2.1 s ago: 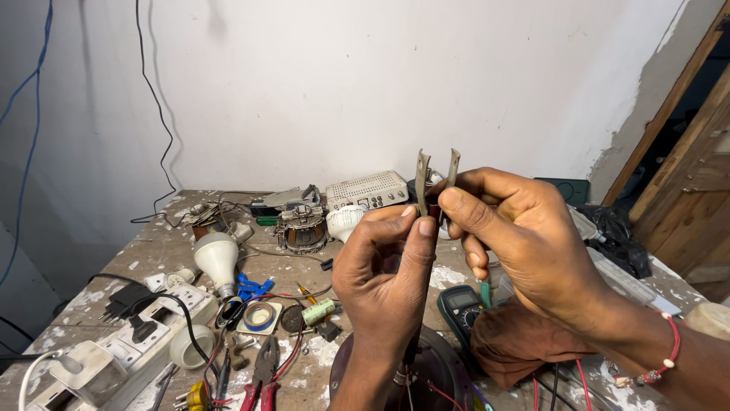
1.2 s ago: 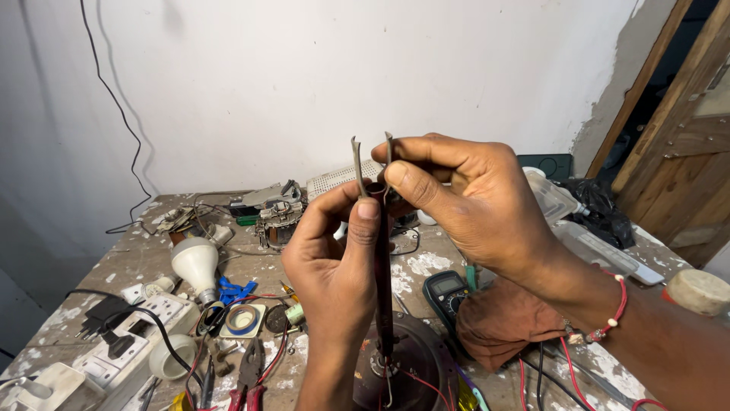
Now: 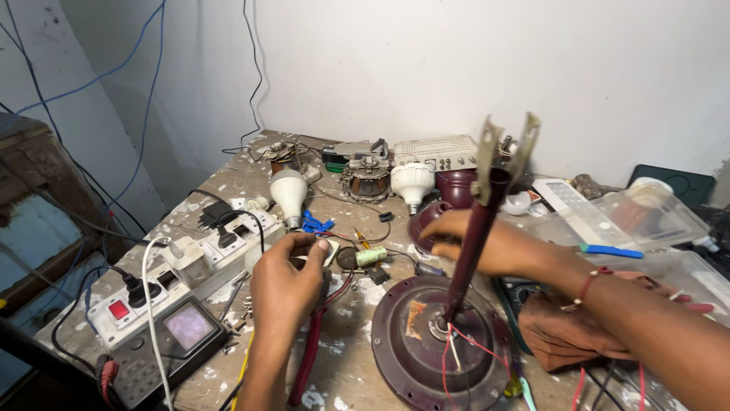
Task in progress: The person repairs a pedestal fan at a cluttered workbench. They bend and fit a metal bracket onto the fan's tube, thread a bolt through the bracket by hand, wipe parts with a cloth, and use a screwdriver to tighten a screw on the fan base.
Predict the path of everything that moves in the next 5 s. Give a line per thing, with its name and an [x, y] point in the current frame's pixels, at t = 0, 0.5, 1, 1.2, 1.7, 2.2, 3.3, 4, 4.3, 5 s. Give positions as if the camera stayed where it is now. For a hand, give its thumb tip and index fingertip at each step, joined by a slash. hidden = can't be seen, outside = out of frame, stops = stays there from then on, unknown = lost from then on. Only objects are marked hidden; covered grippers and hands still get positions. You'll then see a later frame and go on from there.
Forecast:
maroon fan motor with tube and metal bracket: [459, 288] [459, 288] [459, 288] [459, 288] [459, 288] [459, 288] [459, 288] [459, 288] [459, 288] [440, 312]
dark grey rubber bushing: [378, 275] [378, 275] [368, 255] [340, 263] [296, 290] [282, 318] [284, 186] [469, 143] [513, 180] [476, 84]
long brass-coloured bolt: hidden hidden hidden hidden hidden [307, 357] [438, 140] [575, 126] [661, 117] outside
left hand: [322, 242]/[310, 241] [319, 244]/[307, 240] [353, 268]/[344, 232] [334, 270]/[337, 242] [277, 311]/[270, 272] [236, 351]/[249, 319] [215, 203]/[215, 162] [539, 135]/[525, 82] [604, 175]/[609, 86] [540, 185]/[497, 123]
right hand: [437, 248]/[428, 234] [392, 263]/[369, 258] [365, 257]/[356, 245] [341, 262]/[337, 261] [341, 316]/[348, 296] [326, 360]/[334, 339] [463, 125]/[447, 127] [648, 83]/[590, 106] [604, 152]/[573, 136] outside/[549, 2]

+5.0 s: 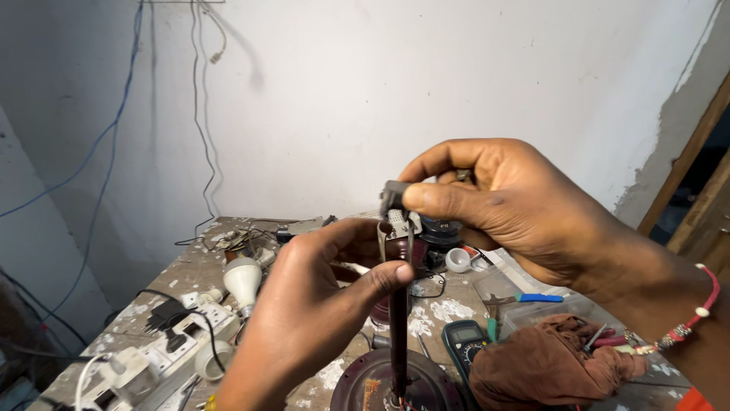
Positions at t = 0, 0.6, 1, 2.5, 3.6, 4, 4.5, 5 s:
maroon fan motor with tube and metal bracket: [399, 354] outside outside outside outside outside outside outside
dark grey rubber bushing: [394, 196] [398, 284] [433, 365] [375, 365] [385, 364] [338, 379] [387, 365] [428, 322]
long brass-coloured bolt: [463, 176] [484, 235] [527, 285] [536, 340] outside outside outside [490, 369]
left hand: [409, 269]/[394, 236] [389, 375]/[382, 301] outside/[408, 385] [363, 398]/[367, 344] [372, 399]/[379, 340] outside/[341, 359] [359, 399]/[393, 345] [416, 349]/[426, 306]
right hand: [417, 194]/[401, 190] [423, 299]/[413, 267] [467, 410]/[455, 338] [526, 348]/[509, 308] outside outside outside [486, 383]/[536, 392]

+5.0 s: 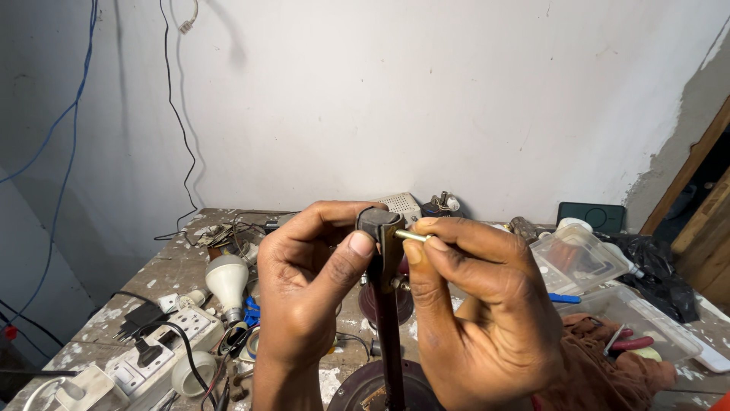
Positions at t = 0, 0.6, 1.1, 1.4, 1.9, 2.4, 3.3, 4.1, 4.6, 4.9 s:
maroon fan motor with tube and metal bracket: [391, 365] [396, 336] [408, 351] [420, 375] outside outside outside outside outside outside
dark grey rubber bushing: [375, 223] [428, 201] [425, 204] [398, 213] [342, 231] [366, 241] [397, 235] [406, 230] stops
long brass-coloured bolt: [408, 235] [429, 201] [414, 215] [386, 230] [326, 252] [350, 266] [375, 261] [388, 244] stops
left hand: [364, 239]/[376, 214] [421, 223]/[406, 200] [412, 228]/[410, 206] [391, 235]/[395, 188] [332, 257]/[348, 217] [354, 268]/[381, 231] [371, 272]/[399, 232] [268, 397]/[269, 384] outside/[278, 409] outside
right hand: [408, 249]/[436, 243] [456, 213]/[456, 195] [447, 222]/[440, 190] [421, 249]/[418, 206] [355, 278]/[410, 223] [380, 292]/[414, 240] [397, 296]/[419, 240] [405, 318]/[412, 290] [363, 355]/[375, 325] [352, 363]/[364, 330]

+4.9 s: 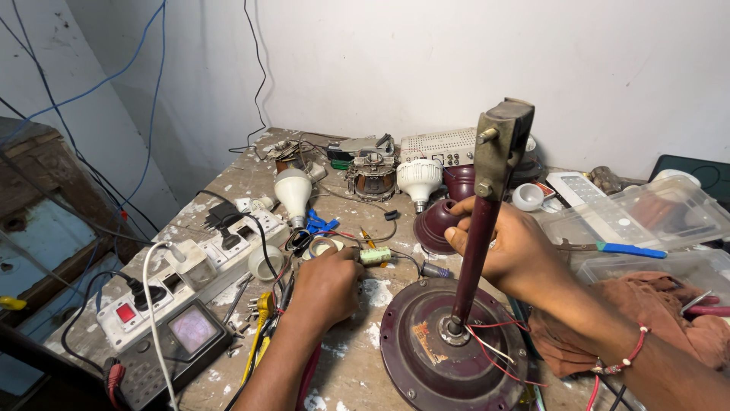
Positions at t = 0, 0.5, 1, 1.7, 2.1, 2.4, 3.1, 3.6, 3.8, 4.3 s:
maroon fan motor with tube and metal bracket: [463, 297] [444, 292] [404, 304] [383, 345] [354, 379] [347, 402] outside [296, 381] [290, 379] [270, 397]
dark grey rubber bushing: [510, 121] [510, 121] [510, 121] [407, 136] [383, 148] [379, 155] [355, 160] [341, 149] [339, 146] [320, 147]
long brass-coloured bolt: [489, 135] [489, 135] [489, 135] [384, 149] [360, 160] [356, 168] [322, 178] hidden hidden hidden
small metal washer: hidden [359, 260] [376, 182] [345, 161] [307, 178] [291, 194] [248, 210] hidden hidden hidden
left hand: [347, 287]/[358, 279] [352, 261]/[348, 261] [367, 190]/[366, 183] [332, 168]/[338, 162] [289, 186]/[300, 174] [271, 208]/[276, 186] [230, 231]/[198, 163] [223, 193]/[177, 137] [213, 197]/[153, 134] [194, 192]/[142, 140]
right hand: [446, 236]/[456, 216] [456, 224]/[461, 206] [472, 185]/[476, 158] [378, 186]/[407, 115] [339, 212]/[369, 141] [330, 229]/[362, 154] [281, 250]/[315, 161] [270, 220]/[298, 141] [264, 221]/[291, 140] [239, 230]/[263, 146]

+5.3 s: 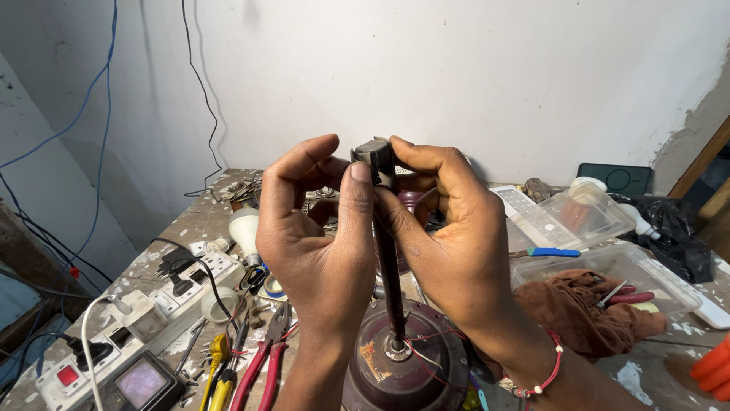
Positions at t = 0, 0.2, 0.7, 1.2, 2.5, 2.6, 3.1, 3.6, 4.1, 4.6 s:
maroon fan motor with tube and metal bracket: [395, 308] [406, 306] [476, 285] [483, 251] [522, 247] [532, 255] [561, 274] [588, 302] [591, 332] [585, 336]
dark grey rubber bushing: [375, 155] [389, 155] [473, 141] [487, 119] [503, 117] [513, 119] [557, 129] [580, 150] [581, 166] [576, 166]
long brass-coloured bolt: hidden hidden [452, 148] [468, 125] [482, 121] [492, 122] [528, 132] [553, 154] hidden hidden
small metal washer: hidden hidden [456, 147] [472, 124] [486, 120] [496, 122] [535, 132] hidden hidden hidden
small metal nut: hidden hidden hidden hidden [439, 152] [454, 141] [518, 115] [548, 155] [555, 167] [541, 169]
left hand: [360, 168]/[331, 143] [372, 173]/[341, 144] [363, 213]/[359, 197] [355, 295]/[356, 294] [439, 157]/[436, 145] [455, 148]/[449, 133] [520, 123]/[511, 111] [543, 161]/[538, 142] [548, 171]/[542, 150] [534, 180]/[528, 154]
right hand: [375, 196]/[392, 146] [387, 196]/[405, 145] [466, 178]/[485, 135] [482, 151]/[501, 118] [495, 146]/[517, 112] [504, 149]/[529, 115] [546, 167]/[580, 122] [569, 193]/[610, 146] [570, 211]/[617, 164] [561, 212]/[611, 164]

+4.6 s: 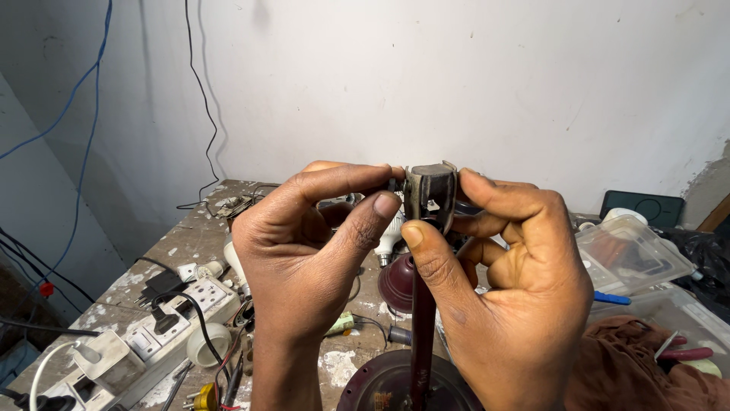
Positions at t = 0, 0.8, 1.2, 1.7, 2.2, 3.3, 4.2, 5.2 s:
maroon fan motor with tube and metal bracket: [421, 360] [390, 374] [371, 385] [395, 392] [415, 381] [406, 322] [378, 340] [400, 338]
dark grey rubber bushing: [431, 184] [392, 189] [370, 191] [369, 195] [390, 186] [414, 151] [355, 164] [378, 163]
long brass-coloured bolt: hidden [363, 191] [338, 194] [337, 200] [361, 189] [391, 154] [326, 164] [351, 164]
small metal nut: [394, 185] [354, 190] [329, 194] [326, 200] [348, 189] [380, 156] [319, 165] [345, 165]
left hand: [387, 196]/[380, 170] [345, 191]/[326, 165] [321, 199]/[299, 180] [319, 205]/[292, 196] [340, 195]/[323, 181] [377, 167]/[362, 141] [297, 177]/[303, 160] [338, 178]/[334, 154]
right hand: [416, 229]/[465, 183] [377, 238]/[427, 192] [354, 246]/[405, 203] [347, 249]/[408, 192] [370, 242]/[426, 186] [401, 192]/[442, 151] [341, 210]/[383, 166] [366, 211]/[410, 165]

